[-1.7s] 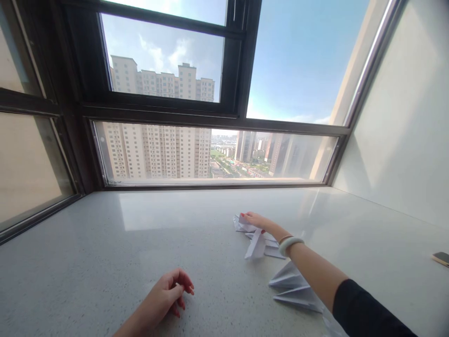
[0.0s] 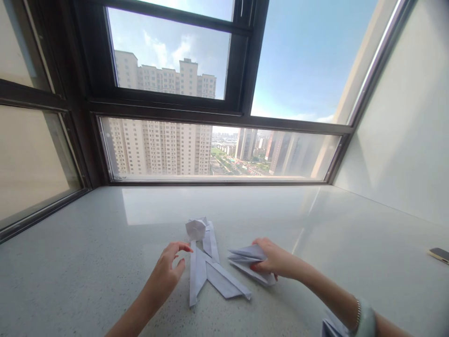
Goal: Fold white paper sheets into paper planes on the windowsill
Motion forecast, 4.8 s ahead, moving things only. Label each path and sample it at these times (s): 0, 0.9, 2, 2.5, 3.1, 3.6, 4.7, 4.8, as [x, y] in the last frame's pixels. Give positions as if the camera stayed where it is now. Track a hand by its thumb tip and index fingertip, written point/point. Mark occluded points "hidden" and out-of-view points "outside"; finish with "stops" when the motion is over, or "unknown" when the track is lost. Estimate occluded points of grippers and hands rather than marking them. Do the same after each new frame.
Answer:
long white paper plane: [197, 275] [196, 278] [149, 260] [104, 290] stops
long white paper plane: [227, 281] [227, 281] [194, 284] [157, 281] stops
bunch of white paper planes: [251, 264] [222, 245] [222, 245] hidden hidden hidden hidden hidden
bunch of folded white papers: [333, 326] [310, 314] [183, 230] [146, 234] [151, 227] [160, 229] hidden hidden
left hand: [183, 262]/[191, 255] [186, 264]/[195, 259] [188, 276]/[185, 249] [134, 241]/[136, 230] [142, 235]/[139, 235] [150, 234]/[154, 228] [180, 231]/[178, 213] [175, 231]/[173, 217]
right hand: [253, 268]/[249, 253] [307, 328]/[288, 301] [183, 227]/[185, 221] [165, 237]/[168, 224] [219, 274]/[212, 260] [222, 268]/[214, 266] [218, 280]/[206, 279] [217, 281]/[206, 280]

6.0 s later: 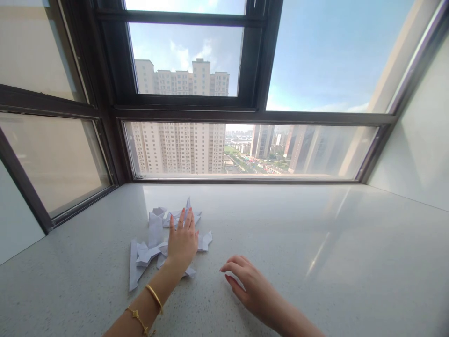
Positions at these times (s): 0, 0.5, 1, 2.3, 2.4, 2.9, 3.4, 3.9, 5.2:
long white paper plane: [135, 266] [135, 266] [137, 281] [139, 270] [139, 270] [139, 270] [139, 270] [139, 270] [158, 284]
long white paper plane: [188, 271] [188, 271] [188, 271] [188, 271] [188, 271] [188, 271] [188, 271] [188, 271] [186, 291]
small pointed folded paper: [204, 242] [204, 242] [204, 242] [204, 242] [204, 242] [204, 242] [204, 242] [204, 242] [215, 250]
small pointed folded paper: [147, 255] [147, 255] [147, 255] [147, 255] [147, 255] [147, 255] [147, 255] [147, 255] [176, 264]
left hand: [196, 232]/[197, 214] [168, 225]/[167, 218] [178, 249]/[168, 227] [215, 295]/[223, 263] [226, 313]/[240, 284] [219, 283]/[216, 292] [211, 274]/[211, 285] [214, 279]/[218, 288] [194, 219]/[195, 212]
right hand: [231, 279]/[219, 276] [230, 278]/[219, 276] [231, 277]/[220, 275] [236, 269]/[226, 266] [242, 263]/[232, 260] [253, 255]/[246, 252] [250, 261]/[242, 249] [248, 265]/[239, 251] [251, 263]/[243, 255]

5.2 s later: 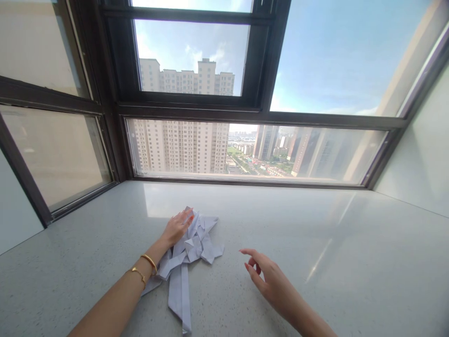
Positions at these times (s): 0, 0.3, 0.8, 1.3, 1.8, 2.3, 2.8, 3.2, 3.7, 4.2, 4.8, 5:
long white paper plane: [153, 283] [176, 283] [178, 288] hidden hidden hidden hidden hidden hidden hidden hidden hidden
long white paper plane: [180, 292] [186, 299] [192, 303] [202, 273] [193, 279] stops
small pointed folded paper: [212, 251] [233, 257] [240, 260] [242, 258] [248, 258] [245, 253] [242, 246] [226, 287] [186, 232] [185, 230] [185, 232] [189, 234]
small pointed folded paper: [171, 264] [193, 265] [197, 261] [202, 257] [206, 258] [206, 258] [206, 258] [206, 258] [206, 258] [201, 255] [212, 235] [214, 234]
left hand: [192, 219]/[194, 211] [213, 221]/[213, 213] [220, 277]/[221, 236] [205, 287]/[205, 239] [200, 246]/[196, 249] [204, 253]/[197, 253] [204, 247]/[201, 246] [239, 299]/[234, 312] [192, 232]/[190, 244] [190, 230]/[188, 241] [190, 229]/[191, 239] [193, 232]/[194, 242]
right hand: [248, 266]/[240, 258] [249, 266]/[240, 256] [249, 265]/[240, 255] [241, 265]/[244, 257] [250, 270]/[250, 263] [249, 260]/[247, 245] [247, 255]/[245, 257] [224, 299]/[226, 296] [214, 258]/[212, 257] [200, 266]/[207, 256] [208, 243]/[209, 240] [211, 240]/[211, 236]

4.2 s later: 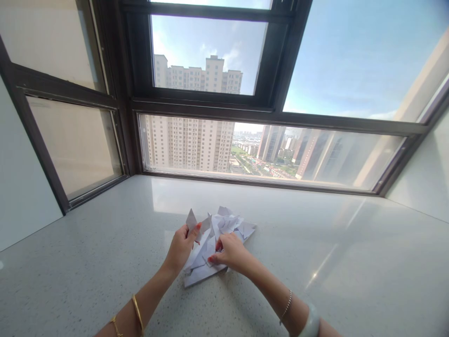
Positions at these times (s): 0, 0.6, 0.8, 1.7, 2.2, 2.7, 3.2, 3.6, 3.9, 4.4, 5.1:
small pointed folded paper: [196, 226] [197, 227] [200, 229] [215, 242] [219, 247] [219, 244] [217, 234] [224, 247] [232, 271] [223, 243] [223, 244]
small pointed folded paper: [210, 251] [224, 232] [226, 231] [232, 250] [232, 258] [237, 257] [253, 250] [234, 261] [241, 290] [232, 254] [230, 254]
left hand: [203, 225]/[199, 237] [202, 225]/[202, 235] [205, 228]/[205, 237] [218, 258]/[225, 259] [229, 265]/[229, 269] [228, 257]/[228, 264] [220, 242]/[223, 246] [228, 254]/[231, 257] [237, 281]/[239, 288] [225, 246]/[231, 241] [225, 248]/[225, 229]
right hand: [210, 261]/[216, 252] [220, 239]/[220, 236] [223, 237]/[222, 233] [231, 251]/[230, 254] [230, 257]/[227, 262] [228, 250]/[226, 251] [247, 229]/[243, 225] [237, 239]/[234, 226] [233, 255]/[230, 266] [234, 243]/[237, 250] [234, 245]/[233, 252]

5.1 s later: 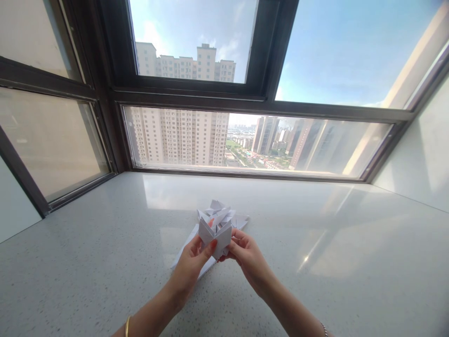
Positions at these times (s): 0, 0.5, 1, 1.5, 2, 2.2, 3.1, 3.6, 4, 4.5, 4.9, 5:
small pointed folded paper: [214, 238] [212, 237] [215, 244] [216, 245] [210, 238] [210, 239] [192, 228] [220, 249] [224, 238] [238, 225] [229, 244] [228, 242]
small pointed folded paper: [220, 248] [218, 247] [219, 257] [221, 258] [216, 253] [216, 254] [199, 237] [215, 263] [215, 248] [209, 238] [212, 237] [209, 235]
left hand: [216, 242]/[216, 223] [215, 240]/[220, 231] [220, 247]/[222, 245] [221, 250]/[226, 245] [216, 242]/[220, 242] [216, 242]/[221, 239] [201, 228]/[204, 224] [219, 253]/[227, 243] [220, 254]/[224, 236] [215, 244]/[218, 236] [217, 243]/[214, 227] [211, 238]/[204, 215]
right hand: [224, 239]/[224, 245] [231, 229]/[217, 242] [220, 243]/[225, 249] [219, 244]/[227, 251] [233, 229]/[228, 235] [231, 230]/[226, 241] [228, 234]/[223, 233] [225, 239]/[222, 241] [236, 229]/[231, 229] [245, 223]/[242, 223] [230, 236]/[229, 228] [231, 236]/[229, 221]

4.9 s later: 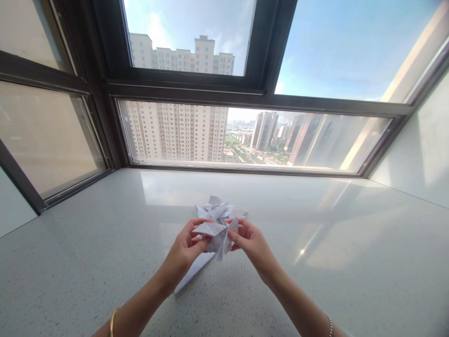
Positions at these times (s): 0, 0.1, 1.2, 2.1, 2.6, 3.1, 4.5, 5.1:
small pointed folded paper: [227, 239] [226, 236] [221, 234] [218, 245] [224, 238] [225, 222] [218, 232] [217, 232]
small pointed folded paper: [210, 232] [207, 230] [210, 233] [210, 244] [220, 244] [207, 232] [210, 235] [210, 236]
left hand: [215, 238]/[212, 222] [209, 232]/[202, 211] [213, 237]/[206, 224] [215, 256]/[205, 210] [221, 249]/[219, 225] [221, 244]/[220, 238] [220, 249]/[225, 243] [217, 240]/[224, 237]
right hand: [228, 231]/[227, 223] [229, 230]/[227, 216] [225, 240]/[222, 237] [219, 247]/[219, 243] [229, 231]/[230, 240] [232, 227]/[232, 234] [215, 240]/[223, 257] [214, 245]/[215, 236]

